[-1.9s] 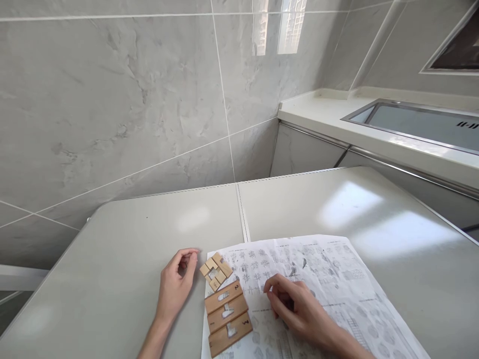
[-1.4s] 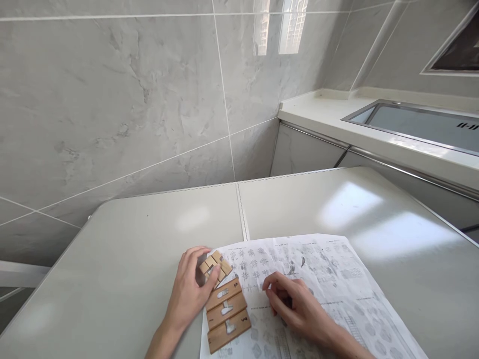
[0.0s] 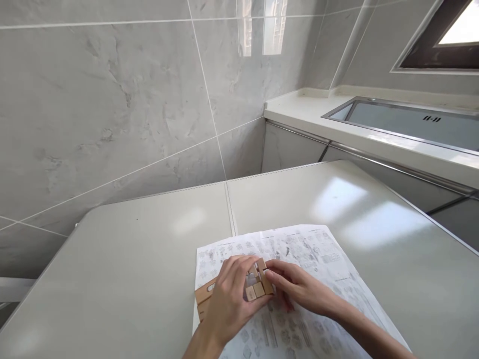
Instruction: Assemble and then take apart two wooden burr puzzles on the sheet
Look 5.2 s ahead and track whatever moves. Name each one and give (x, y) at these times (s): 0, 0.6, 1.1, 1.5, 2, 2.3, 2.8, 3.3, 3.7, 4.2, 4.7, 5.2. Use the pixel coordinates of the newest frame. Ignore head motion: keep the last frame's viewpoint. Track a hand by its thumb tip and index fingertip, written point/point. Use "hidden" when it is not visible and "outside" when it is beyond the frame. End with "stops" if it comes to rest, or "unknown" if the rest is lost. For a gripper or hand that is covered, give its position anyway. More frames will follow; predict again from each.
notched wooden block: (264, 276) (287, 255) (286, 261) (278, 269) (278, 268) (279, 270) (285, 298) (292, 325) (290, 312) (292, 281) (289, 288) (282, 279)
notched wooden block: (257, 282) (273, 286) (271, 281) (272, 286) (273, 286) (273, 286) (271, 284) (276, 296) (278, 282) (286, 258) (281, 267) (295, 247)
notched wooden block: (250, 288) (268, 293) (263, 283) (263, 283) (263, 284) (263, 283) (263, 283) (266, 280) (268, 278) (271, 275) stops
left hand: (271, 295)/(261, 260) (286, 303)/(282, 262) (273, 305)/(265, 266) (271, 301)/(266, 264) (271, 302)/(265, 265) (278, 304)/(266, 266) (272, 296)/(262, 264) (286, 312)/(278, 278) (281, 308)/(273, 268) (287, 318)/(282, 301) (284, 294)/(302, 304) (285, 295)/(281, 270)
right hand: (264, 272)/(265, 285) (287, 254)/(290, 270) (287, 263)/(276, 263) (280, 274)/(278, 269) (282, 267)/(275, 268) (287, 265)/(283, 272) (294, 290)/(282, 295) (300, 316)/(286, 316) (299, 302)/(288, 302) (300, 275)/(286, 275) (295, 295)/(283, 286) (303, 249)/(291, 249)

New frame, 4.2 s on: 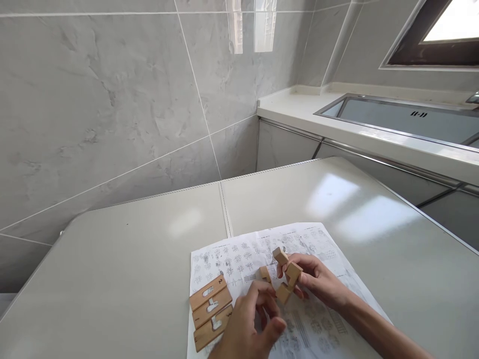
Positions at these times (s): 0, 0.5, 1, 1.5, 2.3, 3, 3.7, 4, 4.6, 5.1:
notched wooden block: (289, 283) (286, 291) (279, 283) (272, 277) (257, 263) (268, 274) (272, 289) (272, 288) (264, 280) (256, 273)
notched wooden block: (282, 259) (278, 269) (291, 248) (293, 249) (281, 259) (270, 284) (269, 279) (268, 278) (260, 271) (252, 264)
left hand: (284, 324)/(279, 304) (281, 298)/(299, 307) (282, 298)/(277, 273) (274, 286)/(269, 266) (258, 275)/(252, 257) (278, 294)/(257, 257) (285, 306)/(266, 269) (287, 303)/(266, 268) (277, 291)/(258, 262) (269, 278)/(250, 257)
right hand: (296, 277)/(283, 278) (292, 299)/(280, 289) (299, 250)/(287, 250) (303, 242)/(290, 257) (287, 266)/(289, 261) (278, 293)/(276, 284) (276, 282)/(275, 277) (275, 279)/(273, 276) (277, 269)/(271, 266) (275, 295)/(266, 273)

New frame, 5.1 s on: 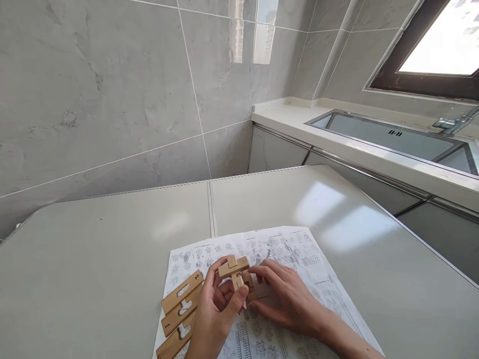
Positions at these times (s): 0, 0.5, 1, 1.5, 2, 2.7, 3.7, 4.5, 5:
notched wooden block: (237, 276) (236, 278) (236, 278) (235, 277) (237, 278) (247, 291) (251, 296) (252, 301) (254, 300)
notched wooden block: (234, 266) (233, 268) (234, 268) (233, 267) (234, 269) (240, 278) (244, 284) (244, 288) (244, 290)
notched wooden block: (249, 286) (255, 284) (270, 272) (259, 270) (258, 278) (255, 284) (256, 287) (256, 291) (259, 292)
left hand: (249, 281)/(232, 259) (247, 282)/(232, 259) (247, 281)/(234, 259) (245, 280)/(233, 259) (248, 283)/(231, 260) (261, 298)/(241, 266) (263, 306)/(246, 272) (271, 314)/(250, 277) (268, 318)/(248, 275)
right hand: (256, 303)/(248, 277) (260, 303)/(251, 268) (256, 295)/(264, 265) (261, 271)/(256, 273) (259, 280)/(258, 276) (261, 289)/(252, 278) (261, 292)/(251, 282) (259, 297)/(251, 290) (261, 283)/(253, 282)

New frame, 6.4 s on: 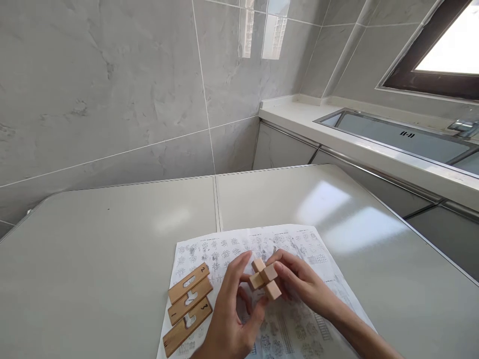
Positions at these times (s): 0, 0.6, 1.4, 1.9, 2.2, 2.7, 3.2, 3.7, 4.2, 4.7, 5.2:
notched wooden block: (266, 280) (302, 228) (302, 233) stops
notched wooden block: (262, 278) (301, 227) (299, 232) stops
notched wooden block: (269, 274) (305, 225) (303, 229) stops
flat wooden slat with oval slot: (189, 283) (189, 283) (189, 283) (189, 283) (189, 283) (193, 284) (199, 290) (202, 295) (206, 308) (204, 307) (184, 294)
flat wooden slat with T-shaped slot: (190, 300) (190, 300) (190, 300) (190, 300) (190, 300) (194, 302) (199, 313) (201, 325) (206, 341) (206, 347) (205, 349)
flat wooden slat with T-shaped slot: (188, 326) (188, 326) (188, 326) (188, 326) (188, 326) (191, 357) outside hidden hidden hidden hidden
left hand: (261, 294)/(253, 257) (263, 294)/(261, 274) (269, 317)/(282, 313) (214, 323)/(217, 298) (200, 328)/(187, 285) (199, 328)/(188, 291) (204, 338)/(194, 296) (205, 345)/(200, 305) (194, 329)/(197, 311) (203, 319)/(192, 332) (174, 311)/(180, 322)
right hand: (273, 261)/(271, 276) (309, 225)/(311, 233) (313, 230)/(320, 228) (310, 357)/(302, 347) outside outside outside outside outside outside outside

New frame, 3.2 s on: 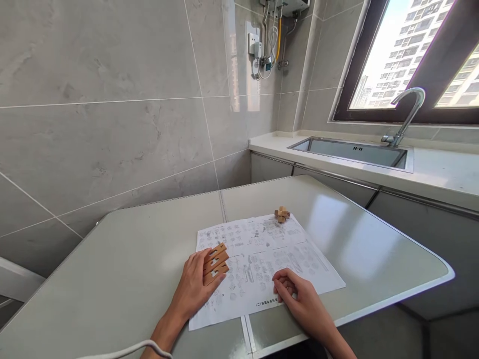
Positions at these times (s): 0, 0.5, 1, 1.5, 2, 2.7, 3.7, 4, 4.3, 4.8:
flat wooden slat with oval slot: (216, 252) (217, 254) (220, 262) (219, 260) (207, 248) (204, 242) (208, 239) stops
flat wooden slat with T-shaped slot: (216, 263) (218, 266) (221, 273) (222, 274) (221, 276) (215, 248) (219, 252) stops
left hand: (220, 273)/(213, 250) (221, 276)/(216, 253) (214, 262)/(215, 260) (219, 256)/(212, 269) (204, 245)/(206, 258) (201, 244)/(207, 242) (205, 251)/(209, 234) stops
right hand: (273, 278)/(273, 288) (273, 279)/(273, 287) (272, 280)/(272, 289) (236, 298)/(226, 290) (227, 298)/(227, 285) (218, 249)/(224, 258) (220, 254)/(227, 262) stops

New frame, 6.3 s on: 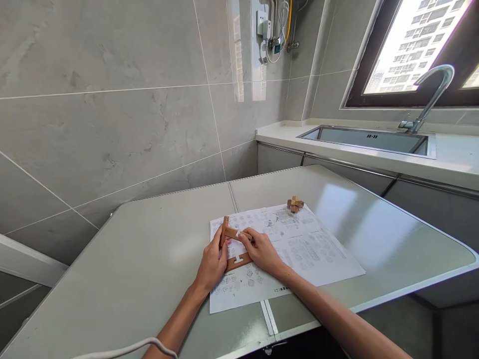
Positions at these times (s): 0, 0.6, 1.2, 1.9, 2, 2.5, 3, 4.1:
flat wooden slat with oval slot: (224, 230) (227, 229) (229, 229) (235, 231) (234, 231) (233, 230) (223, 229) (225, 232)
flat wooden slat with T-shaped slot: (237, 235) (237, 236) (238, 236) (234, 234) (234, 234) (234, 234) (231, 236) (222, 239)
flat wooden slat with T-shaped slot: (238, 261) (238, 261) (238, 261) (238, 261) (238, 261) (238, 261) (238, 261) (241, 230)
right hand: (240, 234)/(241, 243) (240, 235)/(241, 245) (239, 236)/(241, 245) (236, 238)/(238, 245) (236, 239)/(236, 244) (235, 240)/(234, 243) (239, 234)/(237, 237) (245, 228)/(237, 232)

